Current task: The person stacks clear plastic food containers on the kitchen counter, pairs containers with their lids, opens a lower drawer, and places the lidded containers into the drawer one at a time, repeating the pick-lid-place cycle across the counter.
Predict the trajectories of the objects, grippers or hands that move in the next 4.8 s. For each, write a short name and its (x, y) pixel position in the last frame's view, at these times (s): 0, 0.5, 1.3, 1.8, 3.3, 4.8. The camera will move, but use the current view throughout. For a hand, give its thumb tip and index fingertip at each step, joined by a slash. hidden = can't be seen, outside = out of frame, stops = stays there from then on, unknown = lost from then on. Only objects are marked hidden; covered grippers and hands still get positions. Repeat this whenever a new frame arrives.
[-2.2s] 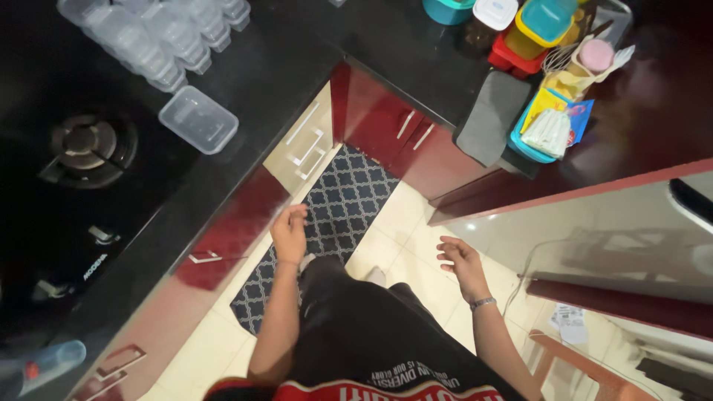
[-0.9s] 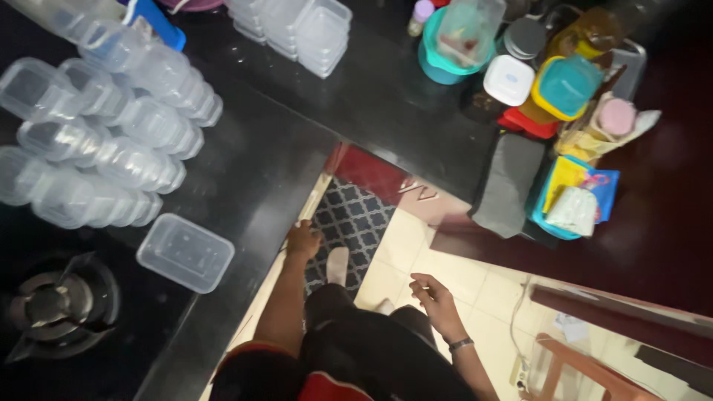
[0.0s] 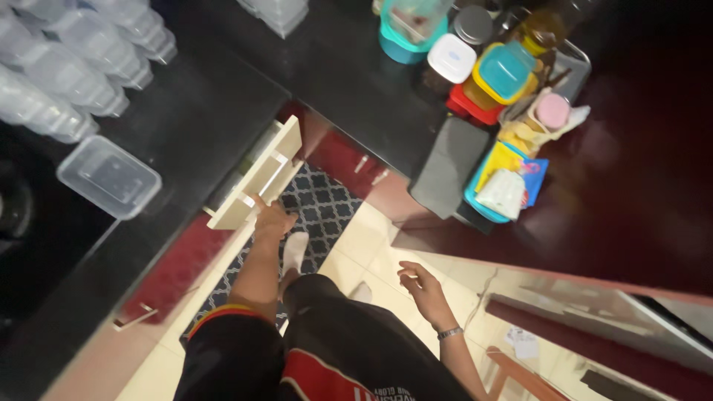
cream kitchen drawer with white handle: (256, 173) (298, 192) (321, 189) (303, 202) (291, 200) (291, 200)
left hand: (295, 212)/(270, 196) (359, 244)/(348, 229) (364, 241)/(348, 240) (333, 276)/(333, 267) (100, 272)/(116, 260) (178, 218)/(190, 213)
right hand: (402, 278)/(399, 264) (452, 301)/(445, 289) (456, 308)/(449, 296) (404, 317)/(402, 306) (264, 218)/(265, 208) (310, 193)/(306, 184)

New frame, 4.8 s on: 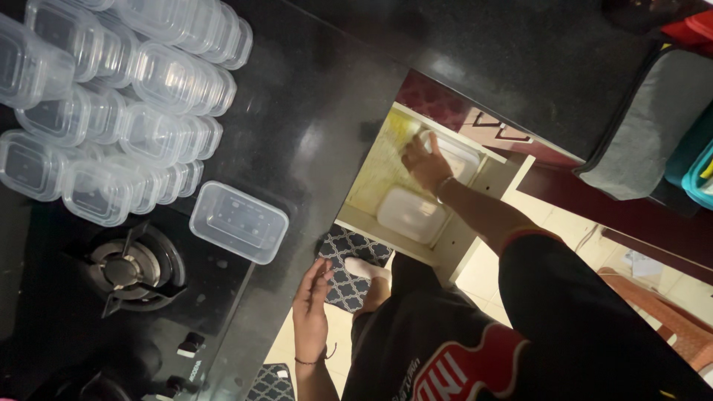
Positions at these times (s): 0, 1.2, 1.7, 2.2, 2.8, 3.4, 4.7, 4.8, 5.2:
clear rectangular plastic container: (448, 159) (459, 159) (357, 366) outside (295, 358) (304, 170) (449, 114) stops
clear rectangular plastic lid: (412, 215) (412, 215) (412, 215) (412, 215) (412, 215) (412, 215) (412, 215) (420, 196) (422, 193)
left hand: (320, 280)/(322, 261) (318, 271)/(320, 252) (330, 335)/(291, 285) outside/(264, 336) (260, 389)/(228, 345) (236, 334)/(231, 297) (313, 273)/(307, 239) (312, 265)/(305, 232) (303, 262)/(297, 228)
right hand: (414, 165)/(406, 154) (424, 179)/(408, 152) (399, 320)/(387, 306) (349, 354)/(348, 327) (343, 282)/(337, 274) (334, 160)/(340, 176) (418, 201)/(415, 171) (419, 193)/(415, 168) (421, 177)/(417, 170)

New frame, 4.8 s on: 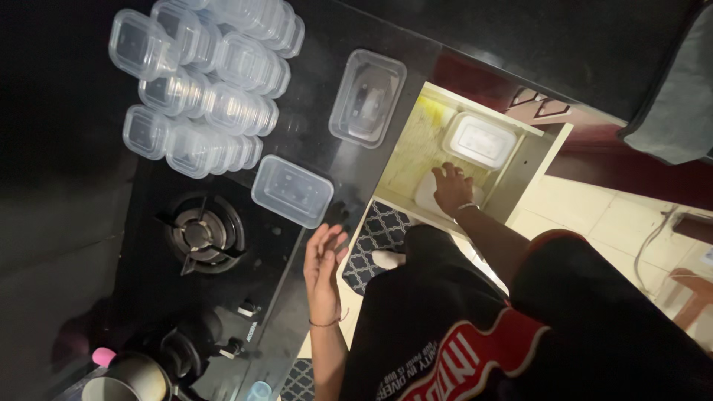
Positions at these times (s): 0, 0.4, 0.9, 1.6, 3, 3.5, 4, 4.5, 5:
cream kitchen drawer with white handle: (466, 162) (466, 162) (466, 162) (466, 162) (466, 162) (456, 227) (453, 176) (418, 174) (387, 164)
clear rectangular plastic lid: (443, 195) (445, 192) (504, 33) (476, 36) stops
left hand: (331, 249)/(325, 224) (323, 247)/(319, 222) (327, 238)/(324, 214) (330, 287)/(332, 254) (303, 388)/(296, 366) (424, 286)/(414, 251) (530, 212)/(526, 181) (465, 226)/(462, 201) (306, 200)/(301, 185)
right hand: (441, 192)/(435, 170) (438, 175)/(434, 170) (519, 56)/(515, 68) (506, 189)/(499, 192) (459, 265)/(463, 248) (502, 227)/(487, 210) (511, 216)/(493, 198) (468, 218)/(454, 207) (404, 204)/(394, 193)

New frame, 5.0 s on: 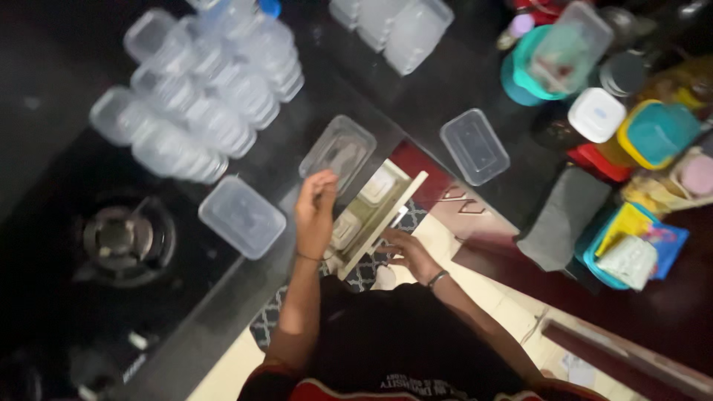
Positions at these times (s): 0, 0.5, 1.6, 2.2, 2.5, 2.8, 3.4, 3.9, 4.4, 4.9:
cream kitchen drawer with white handle: (374, 214) (370, 183) stops
clear rectangular plastic container: (339, 154) (340, 151) (357, 153) (382, 129) (399, 99) (427, 77) (464, 96) (452, 99) (430, 184) (428, 224)
clear rectangular plastic lid: (475, 146) (475, 146) (489, 130) (464, 122) (476, 120) (486, 115) (492, 95) (459, 92) (437, 171) (431, 218)
left hand: (332, 185)/(331, 173) (336, 163)/(316, 135) (354, 141)/(347, 134) (406, 109)/(409, 110) (419, 68)/(432, 71) (441, 42)/(469, 47) (491, 46)/(492, 47) (490, 62)/(476, 28) (447, 149)/(447, 119) (440, 198)/(448, 163)
right hand: (392, 239)/(383, 230) (449, 238)/(454, 223) (509, 163)/(526, 142) (492, 151)/(507, 123) (501, 142)/(527, 115) (512, 130)/(535, 111) (513, 109)/(560, 74) (461, 118)/(514, 71) (468, 158)/(478, 133) (466, 201)/(470, 171)

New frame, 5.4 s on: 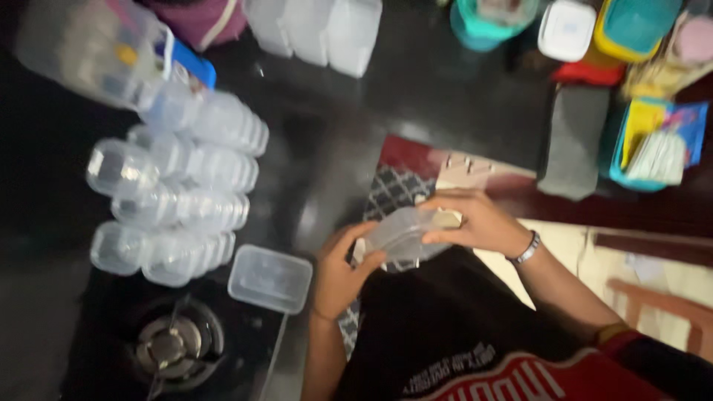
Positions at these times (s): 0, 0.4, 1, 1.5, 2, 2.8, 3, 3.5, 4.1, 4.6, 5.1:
clear rectangular plastic container: (405, 237) (472, 225) (503, 157) (489, 146) (496, 166) (400, 291) (387, 307) (399, 294) (507, 276) (394, 230) (309, 210)
clear rectangular plastic lid: (403, 232) (472, 220) (504, 152) (489, 143) (496, 166) (401, 291) (387, 308) (399, 294) (509, 275) (394, 230) (309, 210)
left hand: (388, 254)/(373, 222) (410, 194)/(410, 190) (441, 160)/(444, 152) (440, 172)/(434, 152) (456, 180)/(450, 156) (336, 262)/(345, 240) (323, 282)/(337, 258) (384, 298)/(381, 282) (480, 314)/(465, 289) (356, 313)/(355, 297) (292, 293)/(283, 280)
right hand: (422, 244)/(417, 208) (473, 188)/(455, 175) (530, 111)/(493, 123) (510, 112)/(466, 125) (501, 105)/(465, 125) (412, 257)/(401, 247) (403, 270)/(399, 265) (425, 275)/(420, 247) (525, 288)/(520, 278) (426, 233)/(422, 228) (345, 198)/(342, 192)

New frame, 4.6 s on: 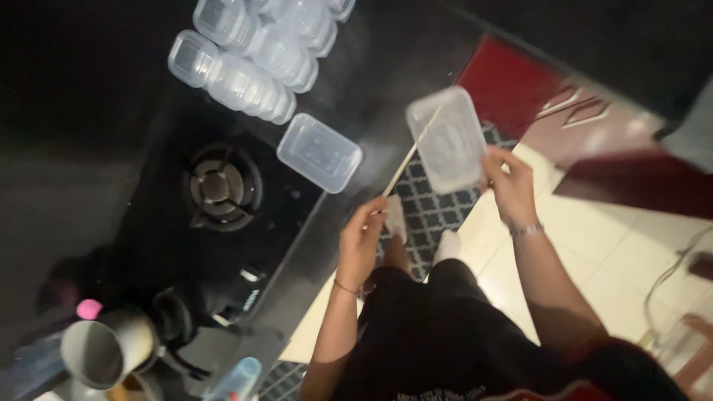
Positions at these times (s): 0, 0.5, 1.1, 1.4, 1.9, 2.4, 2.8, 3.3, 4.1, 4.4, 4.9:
cream kitchen drawer with white handle: hidden hidden hidden hidden hidden hidden hidden hidden (407, 123) (407, 103) (413, 94)
clear rectangular plastic container: (448, 140) (356, 89) (352, 92) (351, 96) (350, 94) (350, 94) (351, 100) (346, 116) stops
clear rectangular plastic lid: (448, 140) (355, 87) (352, 89) (351, 93) (350, 91) (350, 91) (351, 98) (347, 115) stops
left hand: (380, 219)/(383, 203) (319, 180)/(313, 165) (354, 161)/(338, 129) (354, 167)/(344, 137) (352, 168)/(347, 137) (352, 168)/(347, 136) (352, 173)/(345, 141) (337, 177)/(331, 151) (435, 186)/(431, 157) (440, 154)/(419, 136) (496, 159)/(467, 147)
right hand: (483, 158)/(480, 152) (400, 93)/(399, 86) (395, 89)/(393, 84) (394, 93)/(388, 87) (392, 92)/(386, 86) (390, 92)/(384, 82) (386, 100)/(382, 90) (413, 112)/(413, 105) (534, 230)/(531, 221) (614, 244)/(605, 234) (683, 248)/(672, 236)

